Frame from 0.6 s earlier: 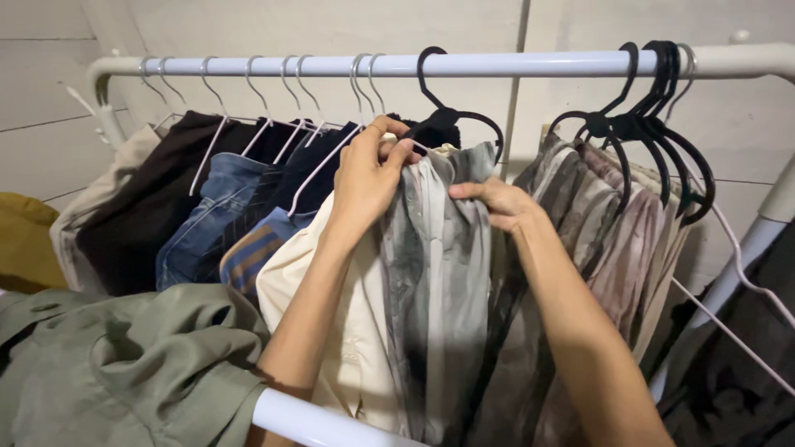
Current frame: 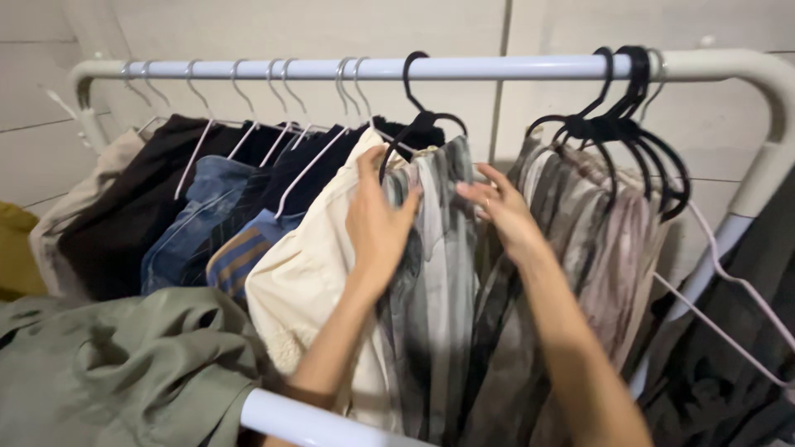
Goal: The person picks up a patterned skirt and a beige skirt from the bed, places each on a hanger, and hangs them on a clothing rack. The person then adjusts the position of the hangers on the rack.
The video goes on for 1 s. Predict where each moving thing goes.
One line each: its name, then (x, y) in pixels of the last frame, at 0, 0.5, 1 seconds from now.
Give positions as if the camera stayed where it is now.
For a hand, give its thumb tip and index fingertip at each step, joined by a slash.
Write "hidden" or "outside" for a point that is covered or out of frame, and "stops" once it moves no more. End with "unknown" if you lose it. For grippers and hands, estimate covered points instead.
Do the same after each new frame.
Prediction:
left hand: (419, 189)/(380, 150) (457, 375)/(437, 330) outside
right hand: (463, 189)/(475, 168) (534, 437)/(536, 382) unknown

